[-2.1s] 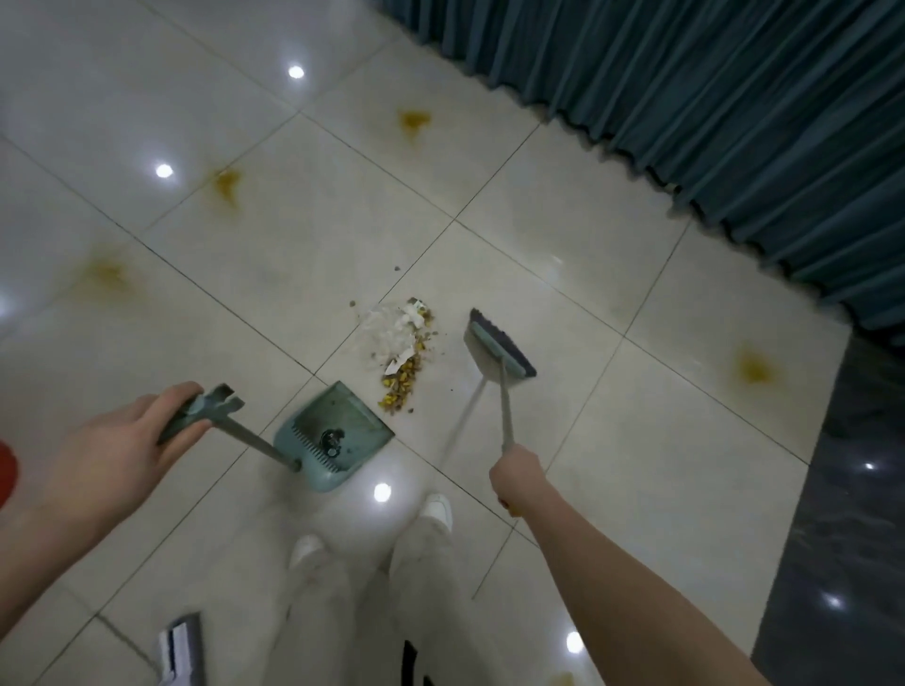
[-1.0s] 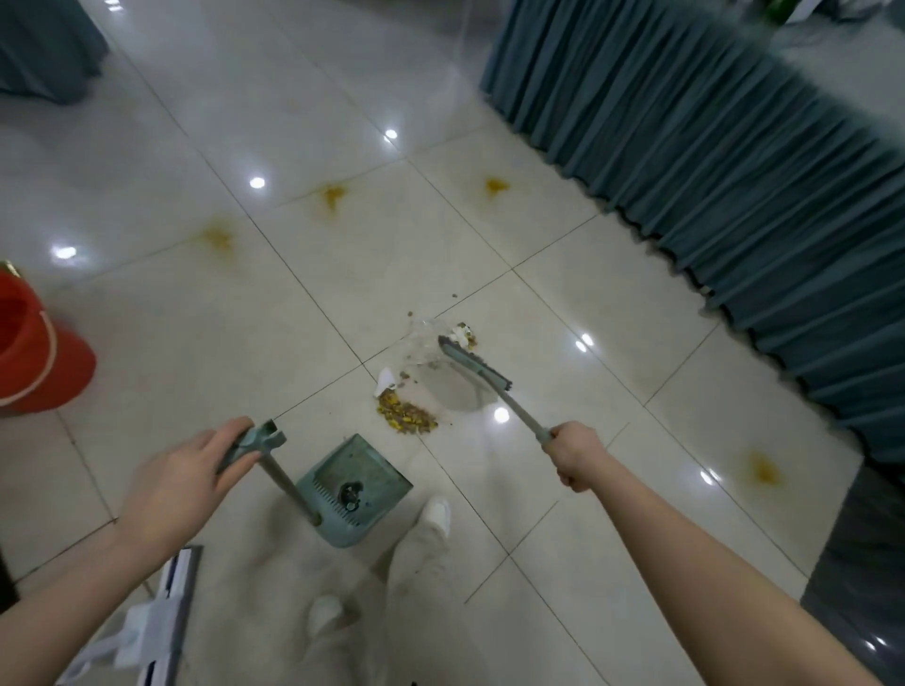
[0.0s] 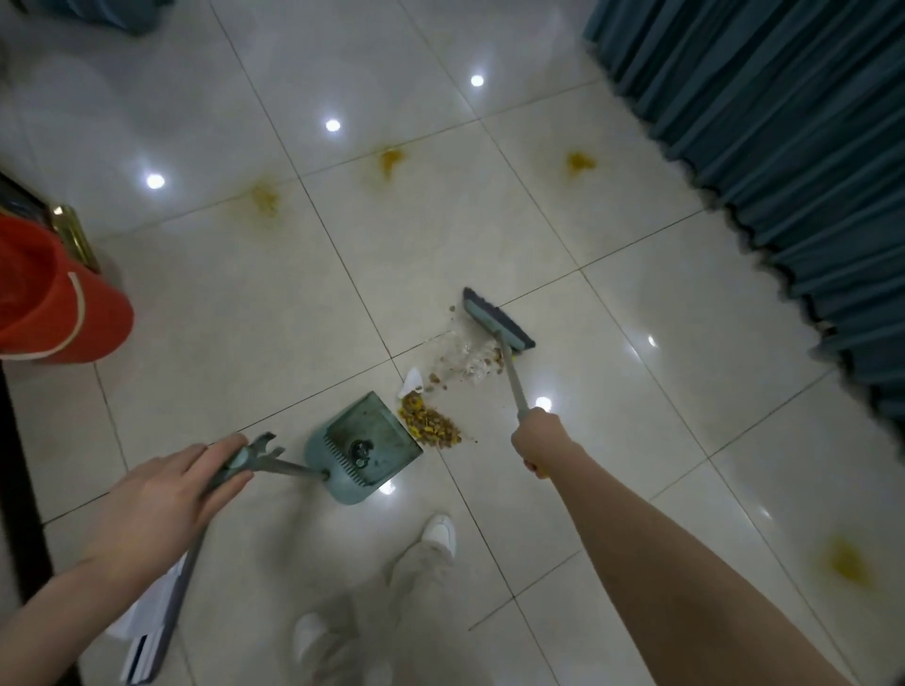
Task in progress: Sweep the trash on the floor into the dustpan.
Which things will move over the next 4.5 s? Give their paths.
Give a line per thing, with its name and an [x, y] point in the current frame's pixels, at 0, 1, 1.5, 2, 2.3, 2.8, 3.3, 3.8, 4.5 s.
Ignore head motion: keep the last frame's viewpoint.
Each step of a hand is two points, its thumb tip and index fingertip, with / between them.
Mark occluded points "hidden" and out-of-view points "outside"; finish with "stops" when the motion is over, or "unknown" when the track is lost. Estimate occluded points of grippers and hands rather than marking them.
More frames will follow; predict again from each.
teal broom: [503, 339] [491, 410] [520, 408] [439, 535] [453, 498] [400, 318] [379, 338] [393, 466] [367, 311]
teal long-handled dustpan: [358, 450] [263, 578] [321, 518] [290, 609] [270, 632] [259, 541] [249, 538] [279, 626] [372, 544]
pile of paper, plastic and food scraps: [445, 385] [410, 444] [410, 444] [416, 451] [415, 427] [415, 427] [415, 427] [410, 451] [422, 435]
left hand: [249, 477]/[239, 450] [144, 589]/[148, 541] [209, 545]/[207, 506] [204, 588]/[202, 547] [156, 609]/[149, 566] [47, 633]/[46, 588] [85, 636]/[72, 612] [146, 677]/[124, 638] outside/[257, 685]
right hand: [529, 434]/[524, 435] [566, 505]/[564, 520] [559, 524]/[553, 516] [556, 675]/[550, 661] [576, 626]/[567, 617] [477, 370]/[485, 383] [481, 411]/[470, 402] [534, 517]/[529, 509] [445, 322]/[455, 329]

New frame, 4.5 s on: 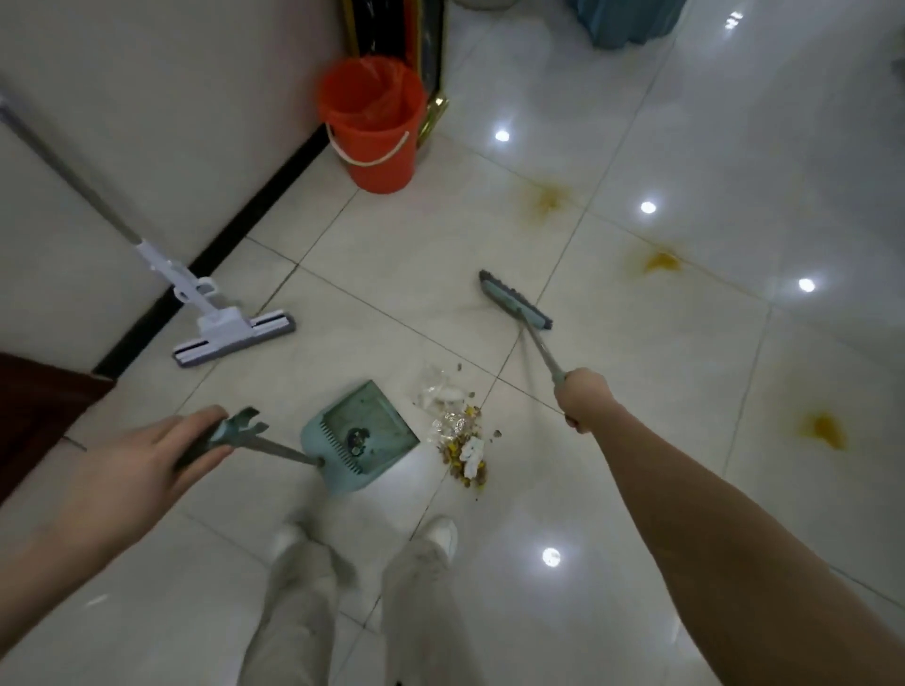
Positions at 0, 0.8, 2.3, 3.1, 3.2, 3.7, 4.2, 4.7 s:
teal broom: [525, 318] [512, 518] [577, 584] [281, 521] [247, 534] [321, 529] [555, 582] [634, 567]
teal long-handled dustpan: [353, 438] [386, 674] outside outside outside outside outside outside
pile of paper, plastic and food scraps: [457, 433] [482, 544] [551, 555] [481, 515] [481, 515] [481, 515] [560, 578] [637, 604]
left hand: [233, 448]/[219, 417] outside/[230, 650] outside outside outside outside outside outside
right hand: [564, 387]/[565, 401] [680, 592]/[665, 572] [736, 538]/[698, 525] [393, 450]/[391, 442] [357, 460]/[350, 451] [449, 432]/[428, 436] [702, 495]/[668, 490] [789, 475]/[754, 462]

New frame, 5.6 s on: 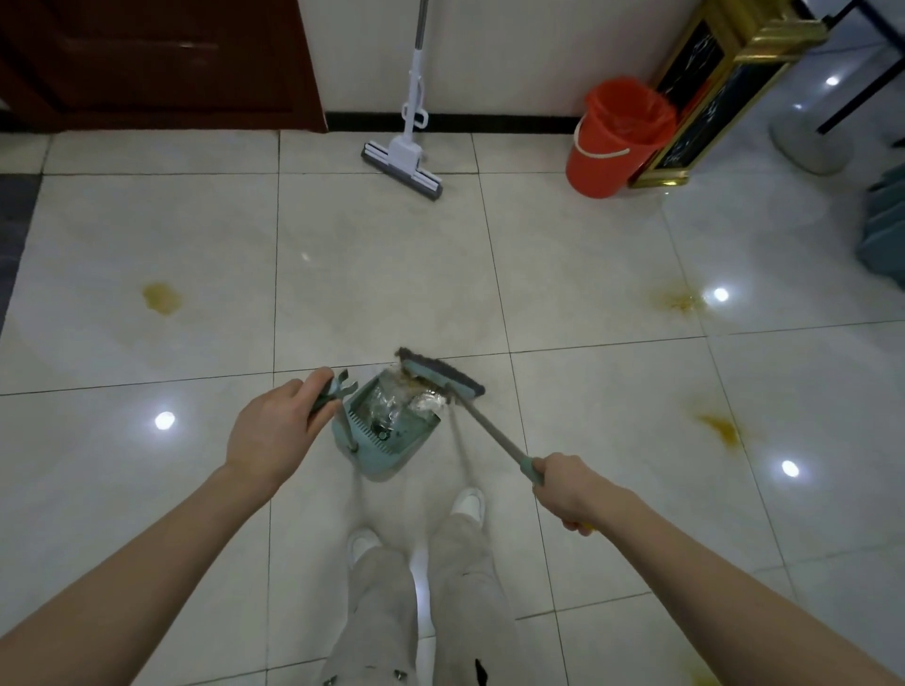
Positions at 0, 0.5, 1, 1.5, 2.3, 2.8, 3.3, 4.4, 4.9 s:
teal broom: [455, 392] [438, 410] [496, 436] [530, 475] [507, 523] [497, 434] [470, 513] [537, 527] [495, 615]
teal long-handled dustpan: [382, 424] [375, 439] [365, 478] [425, 534] [437, 547] [418, 546] [412, 559] [441, 642] [414, 680]
pile of paper, plastic and food scraps: [403, 399] [386, 423] [386, 457] [433, 511] [436, 524] [424, 530] [420, 544] [445, 627] [419, 661]
left hand: [335, 399]/[325, 381] [321, 417]/[310, 397] [311, 462]/[302, 437] [366, 515]/[351, 491] [364, 527]/[346, 506] [348, 553]/[330, 534] [354, 546]/[336, 530] [375, 646]/[356, 632] [358, 667]/[339, 648]
right hand: [552, 483]/[539, 478] [587, 483]/[574, 478] [572, 527]/[571, 538] [618, 579]/[611, 581] [679, 613]/[668, 598] [591, 516]/[587, 515] [627, 593]/[606, 577] [652, 635]/[648, 628] outside

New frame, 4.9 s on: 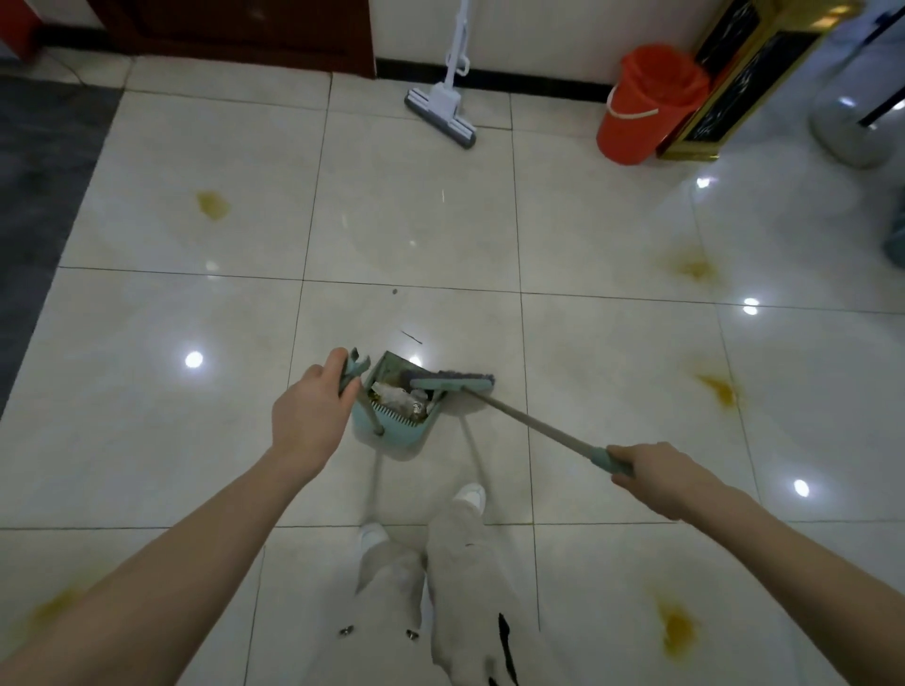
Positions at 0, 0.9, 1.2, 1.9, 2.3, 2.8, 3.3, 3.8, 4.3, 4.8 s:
teal broom: [468, 390] [438, 397] [442, 346] [417, 342] [423, 388] [422, 371] [409, 414] [421, 358] [407, 451] [468, 440]
teal long-handled dustpan: [396, 403] [372, 409] [371, 409] [366, 398] [356, 421] [334, 446] [329, 457] [344, 458] [340, 475] [342, 511]
pile of paper, plastic and food scraps: [402, 399] [376, 406] [377, 404] [371, 393] [363, 416] [341, 440] [337, 452] [350, 453] [343, 470] [352, 504]
left hand: [354, 379]/[341, 365] [330, 383]/[318, 370] [324, 389]/[312, 376] [324, 384]/[312, 371] [306, 407]/[294, 390] [284, 449]/[274, 430] [287, 459]/[277, 437] [305, 456]/[292, 435] [300, 461]/[288, 441] [297, 503]/[287, 482]
right hand: [613, 470]/[609, 459] [579, 464]/[574, 450] [575, 415]/[575, 409] [536, 404]/[526, 392] [581, 432]/[571, 413] [530, 440]/[525, 429] [577, 485]/[575, 472] [516, 432]/[516, 428] [564, 491]/[555, 474] [592, 521]/[593, 518]

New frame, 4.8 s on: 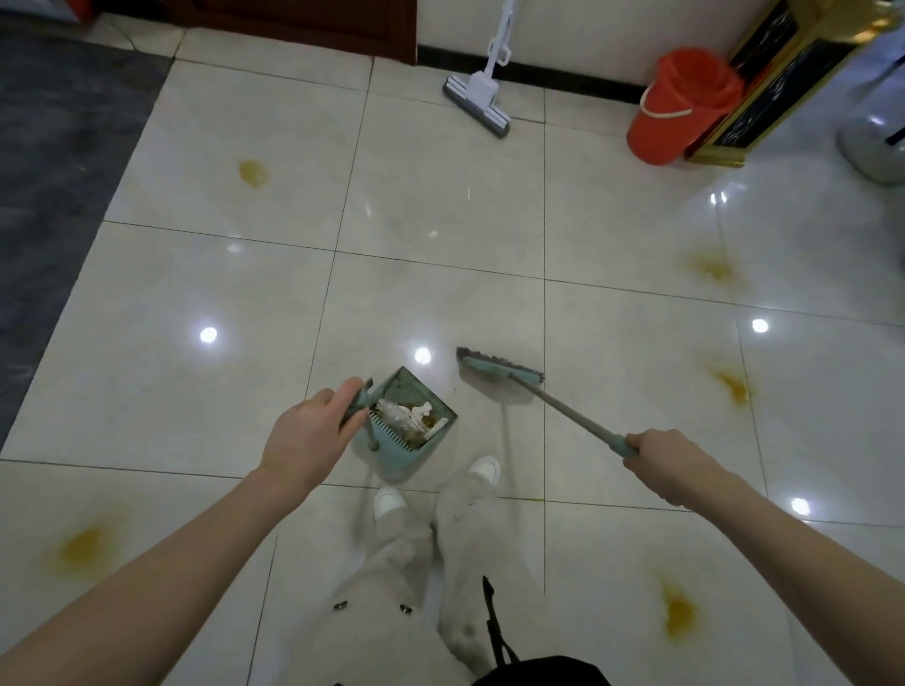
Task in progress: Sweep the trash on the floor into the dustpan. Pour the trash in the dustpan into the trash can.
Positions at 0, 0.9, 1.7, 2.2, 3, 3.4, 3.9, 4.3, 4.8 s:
teal broom: [515, 378] [504, 395] [495, 410] [485, 441] [615, 317] [695, 253] [778, 58] outside outside
teal long-handled dustpan: [403, 423] [402, 440] [400, 440] [397, 441] [479, 332] [588, 229] [685, 67] outside outside
pile of paper, plastic and food scraps: [410, 420] [405, 437] [408, 436] [406, 439] [486, 333] [595, 229] [691, 72] outside outside
left hand: [363, 411]/[355, 392] [365, 425]/[357, 403] [357, 419]/[348, 399] [348, 427]/[338, 406] [414, 275]/[404, 250] [534, 135]/[522, 105] outside outside outside
right hand: [632, 451]/[630, 453] [614, 493]/[614, 489] [633, 511]/[629, 503] [629, 541]/[622, 531] [776, 466]/[762, 442] [863, 402]/[843, 382] outside/[901, 178] outside outside

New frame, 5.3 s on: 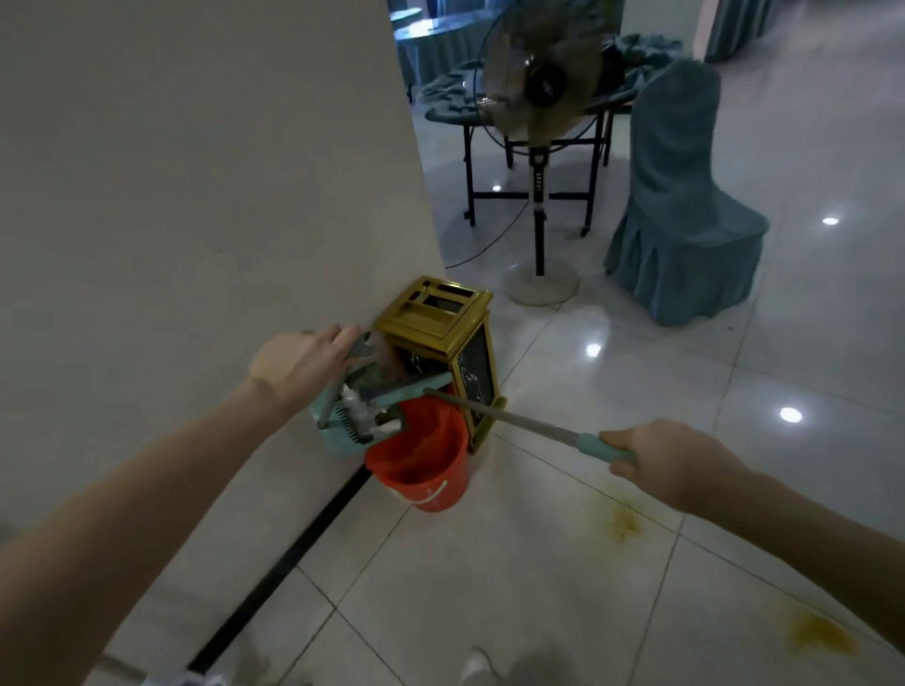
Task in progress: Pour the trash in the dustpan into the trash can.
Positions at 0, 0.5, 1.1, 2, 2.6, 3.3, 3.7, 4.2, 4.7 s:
teal broom: [437, 395] [436, 415] [420, 411] [434, 426] [443, 425] [482, 441] [453, 425] [465, 442] [454, 421]
teal long-handled dustpan: [355, 406] [357, 417] [366, 421] [387, 419] [386, 424] [384, 427] [384, 429] [386, 428] [385, 435]
pile of paper, plastic and food scraps: [366, 416] [369, 428] [386, 431] [407, 432] [410, 440] [407, 441] [421, 446] [414, 455] [435, 458]
left hand: [345, 360]/[345, 336] [344, 390]/[368, 361] [365, 388]/[388, 362] [385, 388]/[416, 376] [381, 388]/[419, 379] [383, 391]/[414, 380] [387, 394]/[418, 382] [389, 393]/[413, 380] [398, 388]/[428, 377]
right hand: [604, 454]/[591, 432] [570, 479]/[560, 462] [547, 494]/[534, 477] [553, 490]/[537, 482] [576, 504]/[564, 485] [608, 508]/[591, 494] [580, 510]/[571, 497] [579, 508]/[564, 497] [581, 513]/[570, 492]

